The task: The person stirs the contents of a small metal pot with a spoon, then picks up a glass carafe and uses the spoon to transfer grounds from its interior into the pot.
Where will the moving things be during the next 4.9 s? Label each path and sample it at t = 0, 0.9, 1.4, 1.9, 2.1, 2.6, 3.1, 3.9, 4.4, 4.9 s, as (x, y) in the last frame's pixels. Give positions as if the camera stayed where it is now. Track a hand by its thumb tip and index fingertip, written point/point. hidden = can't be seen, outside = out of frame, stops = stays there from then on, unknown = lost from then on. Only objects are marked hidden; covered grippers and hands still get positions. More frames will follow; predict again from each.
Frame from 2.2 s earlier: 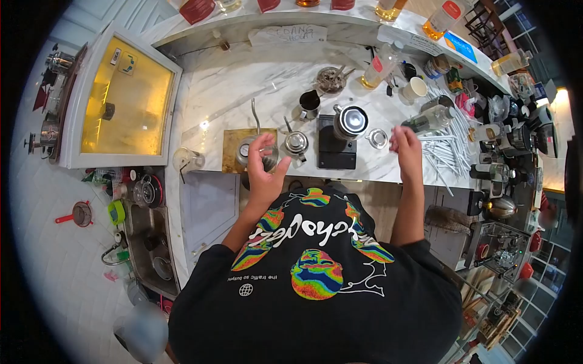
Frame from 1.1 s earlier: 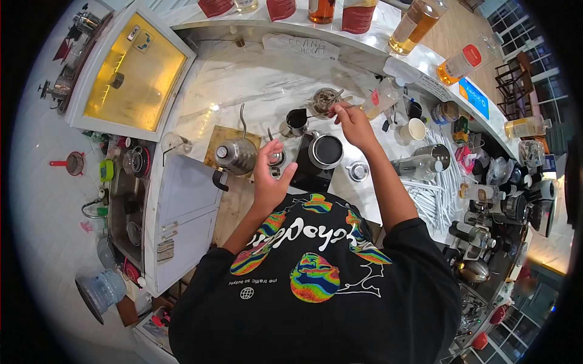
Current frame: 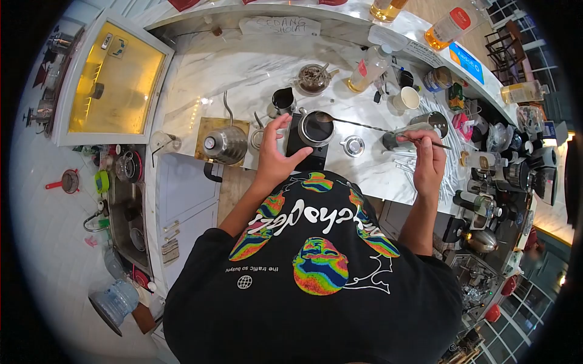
long twisted bar spoon: (381, 129) (367, 139) (367, 144) (367, 143) (365, 140) (367, 138) (367, 143) (366, 143) (358, 143) (357, 146)
left hand: (308, 148)/(285, 112) (329, 147)/(301, 101) (328, 142)/(300, 99) (328, 141)/(301, 98) (328, 141)/(301, 98) (327, 141)/(302, 98) (328, 141)/(302, 99) (327, 141)/(304, 100) (328, 142)/(304, 100) (327, 142)/(309, 102)
right hand: (425, 136)/(408, 133) (379, 140)/(370, 138) (375, 147)/(367, 143) (372, 147)/(366, 142) (369, 144)/(363, 139) (371, 143)/(366, 139) (372, 147)/(366, 142) (369, 147)/(363, 142) (364, 147)/(358, 142) (362, 150)/(357, 143)

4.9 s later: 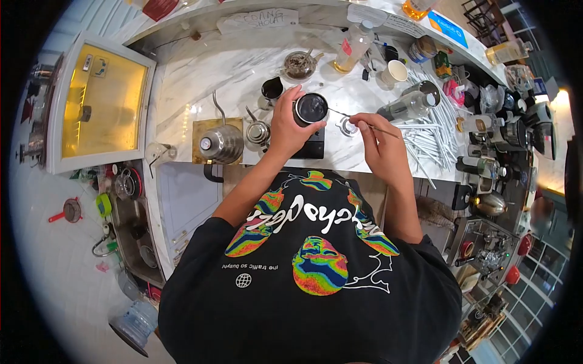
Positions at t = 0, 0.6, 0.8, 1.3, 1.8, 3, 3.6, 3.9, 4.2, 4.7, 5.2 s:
long twisted bar spoon: (355, 119) (358, 130) (358, 130) (377, 117) (342, 75) (300, 67) stops
round glass carafe with grounds: (300, 65) (300, 65) (300, 65) (300, 65) (300, 65) (300, 65) (284, 60) (259, 54) (259, 74) (247, 93) (231, 96)
metal tablespoon: (307, 56) (307, 56) (307, 56) (307, 56) (307, 56) (307, 56) (294, 54) (272, 45) (280, 83) (269, 125) (248, 123)
left hand: (323, 123)/(299, 85) (321, 124)/(303, 85) (319, 126)/(302, 84) (305, 131)/(280, 87) (276, 145)/(245, 109) (286, 62)/(278, 59) (276, 60)/(272, 66) (245, 61)/(248, 68) (238, 95)/(239, 108) (228, 128)/(227, 138) (219, 131)/(222, 138)
right hand: (361, 123)/(355, 117) (367, 134)/(360, 128) (367, 133)/(360, 128) (406, 120)/(389, 118) (383, 67)/(367, 67) (338, 90)/(336, 90) (352, 110)/(352, 105) (362, 116)/(365, 105) (309, 126)/(315, 99) (265, 131)/(251, 116) (253, 139)/(240, 131)

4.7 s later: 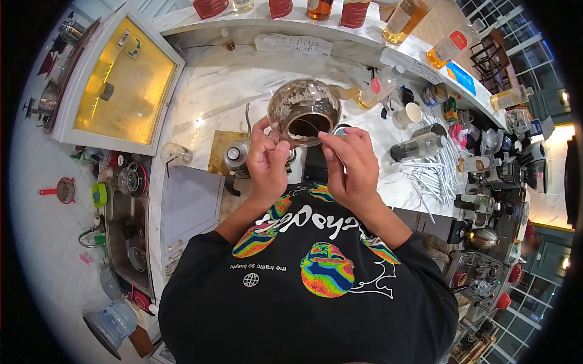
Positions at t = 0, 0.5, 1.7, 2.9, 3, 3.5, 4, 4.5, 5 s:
round glass carafe with grounds: (304, 111) (291, 111) (315, 117) (317, 111) (319, 112) (348, 122) (344, 127) stops
metal tablespoon: (328, 144) (311, 138) (341, 149) (383, 134) (370, 137) (379, 142) (369, 154) (367, 153) (372, 152)
left hand: (282, 139)/(278, 149) (275, 140)/(275, 148) (304, 148)/(297, 159) (312, 134)/(314, 144) (313, 136)/(315, 145) (338, 151)/(337, 158) (335, 159)/(329, 166) (339, 160)/(331, 168) (340, 158)/(331, 167)
right hand: (324, 148)/(322, 132) (317, 153)/(313, 143) (344, 154)/(345, 143) (397, 140)/(391, 132) (381, 149)/(377, 140) (397, 156)/(397, 149) (380, 168)/(382, 158) (379, 171)/(380, 160) (384, 170)/(386, 159)

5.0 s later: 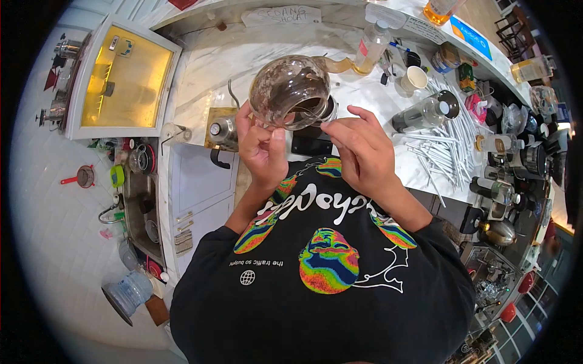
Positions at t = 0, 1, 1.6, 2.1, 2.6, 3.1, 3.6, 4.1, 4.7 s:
round glass carafe with grounds: (291, 92) (270, 88) (261, 96) (254, 98) (274, 96) (276, 89) (273, 91) (272, 105) (274, 104)
metal tablespoon: (315, 117) (347, 99) (292, 116) (274, 120) (290, 123) (317, 96) (344, 99) (291, 130) (299, 128)
left hand: (280, 127)/(275, 137) (261, 114)/(265, 125) (254, 127)/(255, 138) (249, 134)/(250, 146) (266, 128)/(262, 140) (268, 116)/(268, 128) (264, 117)/(266, 128) (261, 139)/(260, 146) (265, 139)/(262, 149)
right hand: (334, 138)/(325, 125) (373, 100)/(359, 93) (325, 132)/(315, 124) (298, 138)/(286, 130) (304, 132)/(299, 120) (342, 92)/(330, 90) (357, 114)/(353, 106) (313, 148)/(302, 137) (315, 144)/(307, 139)

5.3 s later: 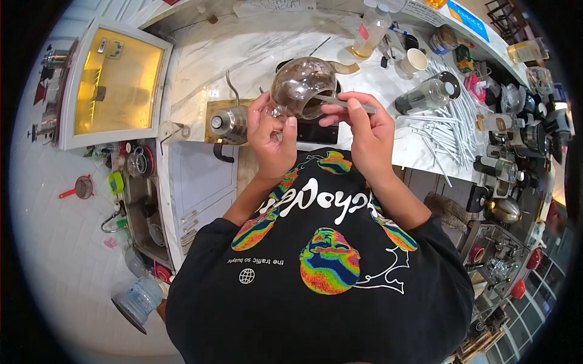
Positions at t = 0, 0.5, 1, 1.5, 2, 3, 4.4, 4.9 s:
round glass carafe with grounds: (304, 88) (283, 70) (281, 69) (282, 77) (282, 78) (286, 72) (294, 79) (280, 97)
metal tablespoon: (335, 102) (351, 83) (366, 82) (292, 99) (296, 102) (368, 84) (315, 104) (305, 120)
left hand: (292, 116)/(285, 127) (271, 93)/(270, 106) (265, 91)/(265, 102) (261, 107)/(257, 116) (264, 106)/(260, 115) (269, 91)/(271, 103) (273, 108)/(268, 117) (261, 126)/(257, 135)
right hand: (351, 99)/(338, 94) (374, 92)/(364, 83) (380, 105)/(380, 92) (304, 121)/(295, 104) (310, 122)/(301, 107) (388, 95)/(379, 85) (330, 126)/(321, 111) (318, 135)/(309, 124)

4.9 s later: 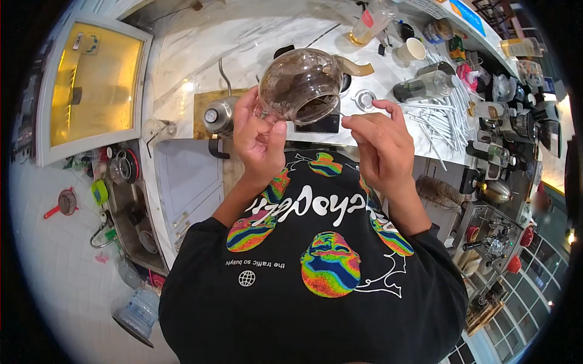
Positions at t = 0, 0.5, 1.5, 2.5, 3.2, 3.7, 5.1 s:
round glass carafe with grounds: (301, 86) (310, 84) (289, 60) (315, 71) (324, 67) (335, 66) (321, 69)
metal tablespoon: (337, 113) (319, 115) (362, 80) (357, 89) (363, 92) (354, 91) (371, 87)
left hand: (281, 119)/(273, 129) (299, 117)/(288, 126) (278, 87)/(281, 101) (303, 107)/(299, 117) (311, 101)/(303, 112) (325, 97)/(318, 108) (302, 97)/(299, 109)
right hand: (349, 129)/(346, 118) (342, 121)/(329, 113) (376, 91)/(369, 81) (373, 105)/(368, 95) (379, 105)/(374, 92) (377, 90)/(361, 87) (384, 104)/(384, 90)

